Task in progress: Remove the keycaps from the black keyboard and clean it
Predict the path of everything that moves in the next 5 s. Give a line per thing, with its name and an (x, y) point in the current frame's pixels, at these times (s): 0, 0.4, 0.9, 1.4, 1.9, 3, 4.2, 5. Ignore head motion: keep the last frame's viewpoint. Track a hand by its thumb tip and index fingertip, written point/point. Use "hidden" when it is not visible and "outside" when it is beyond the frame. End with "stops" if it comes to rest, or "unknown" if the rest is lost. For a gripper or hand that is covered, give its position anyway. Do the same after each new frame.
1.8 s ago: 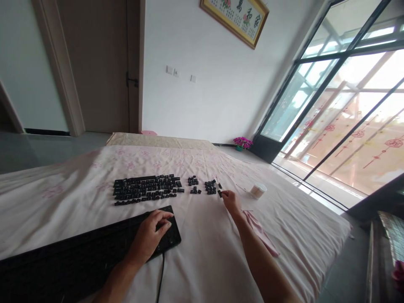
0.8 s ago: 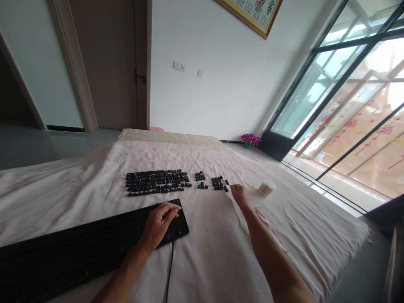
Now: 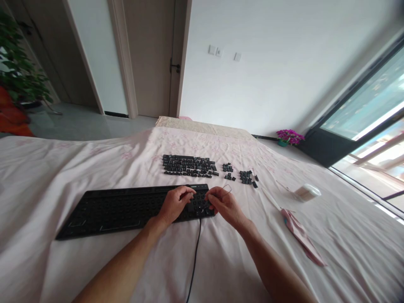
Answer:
wire keycap puller: (222, 191) (217, 196) (215, 198) (212, 200) (210, 202) (208, 208) (202, 206) hidden
long black keycap: hidden hidden hidden hidden hidden hidden (199, 202) (248, 187)
left hand: (192, 193)/(196, 193) (192, 196)/(197, 197) (193, 198)/(197, 199) (193, 198)/(197, 200) (196, 204)/(198, 204) (201, 209)/(197, 214) (197, 208)/(200, 197) (197, 206)/(201, 202)
right hand: (209, 195)/(207, 197) (206, 203)/(203, 200) (201, 200)/(196, 198) (200, 204)/(197, 202) (200, 207)/(198, 202) (198, 205)/(200, 212) (204, 206)/(201, 204) (254, 187)/(252, 186)

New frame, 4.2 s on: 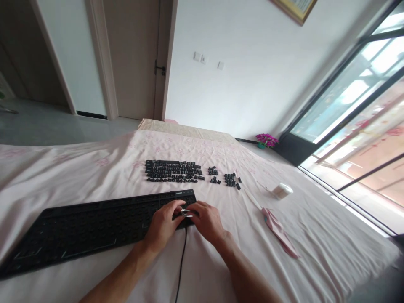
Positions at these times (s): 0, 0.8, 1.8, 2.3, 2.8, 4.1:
wire keycap puller: (187, 213) hidden (217, 208) (198, 216) (197, 217) (198, 203)
long black keycap: (184, 210) (232, 190) stops
left hand: (182, 215)/(185, 203) (183, 213)/(187, 209) (182, 212)/(188, 210) (182, 213)/(188, 210) (191, 223)/(193, 216) (190, 213)/(195, 199)
right hand: (190, 213)/(187, 211) (238, 189)/(237, 188) (215, 195)/(208, 197) (199, 215)/(195, 215) (195, 216)/(191, 217) (197, 205)/(195, 206)

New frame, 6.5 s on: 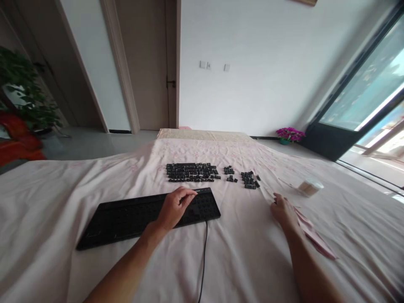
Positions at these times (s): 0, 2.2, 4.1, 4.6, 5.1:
black keyboard: (153, 215) (178, 208) (190, 206) stops
wire keycap puller: (275, 200) (279, 211) stops
left hand: (192, 195)/(195, 195) (140, 196)/(141, 192) (140, 194)/(143, 191) stops
right hand: (275, 202)/(275, 194) (240, 198)/(239, 201) unknown

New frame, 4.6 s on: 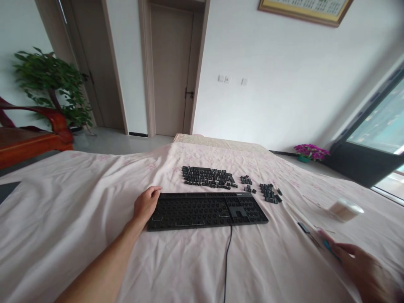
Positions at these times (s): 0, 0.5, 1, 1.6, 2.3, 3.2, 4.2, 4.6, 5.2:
pink cleaning cloth: hidden hidden (173, 209) (176, 208) (181, 200) (179, 202) hidden hidden (178, 208)
left hand: (158, 191)/(161, 189) (157, 190)/(161, 187) (156, 190)/(161, 188) (162, 185)/(168, 184) (179, 190)/(183, 192) (182, 192)/(181, 190) (157, 194)/(161, 192) stops

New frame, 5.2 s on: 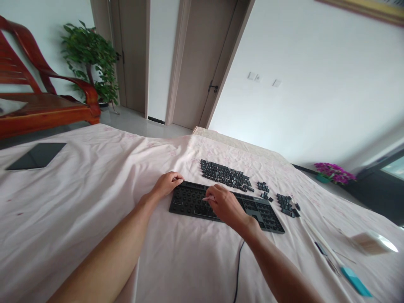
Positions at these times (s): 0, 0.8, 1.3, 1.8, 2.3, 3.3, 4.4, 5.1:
pink cleaning cloth: (208, 199) hidden hidden hidden (206, 207) hidden (182, 208) (260, 205)
right hand: (211, 197)/(209, 198) (204, 204)/(197, 206) (227, 209)/(220, 210) (247, 211)/(240, 213) (209, 206)/(204, 207) (232, 214)/(228, 218) (187, 206)/(182, 209) (259, 198)/(258, 198)

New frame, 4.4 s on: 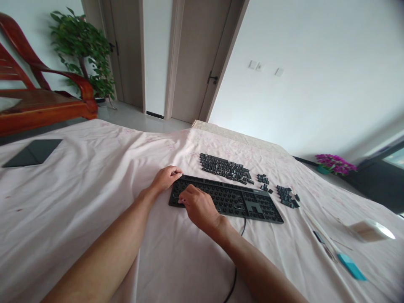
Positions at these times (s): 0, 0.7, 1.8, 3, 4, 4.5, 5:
black keyboard: (226, 199) (220, 198) (216, 201) stops
pink cleaning cloth: (181, 201) (260, 197) (272, 207) (270, 202) (269, 210) (278, 212) (274, 212)
right hand: (186, 199)/(181, 202) (258, 190)/(258, 190) (269, 205)/(269, 203) (271, 205)/(266, 202) (274, 212)/(264, 211) (287, 216)/(276, 212) (283, 217)/(272, 215)

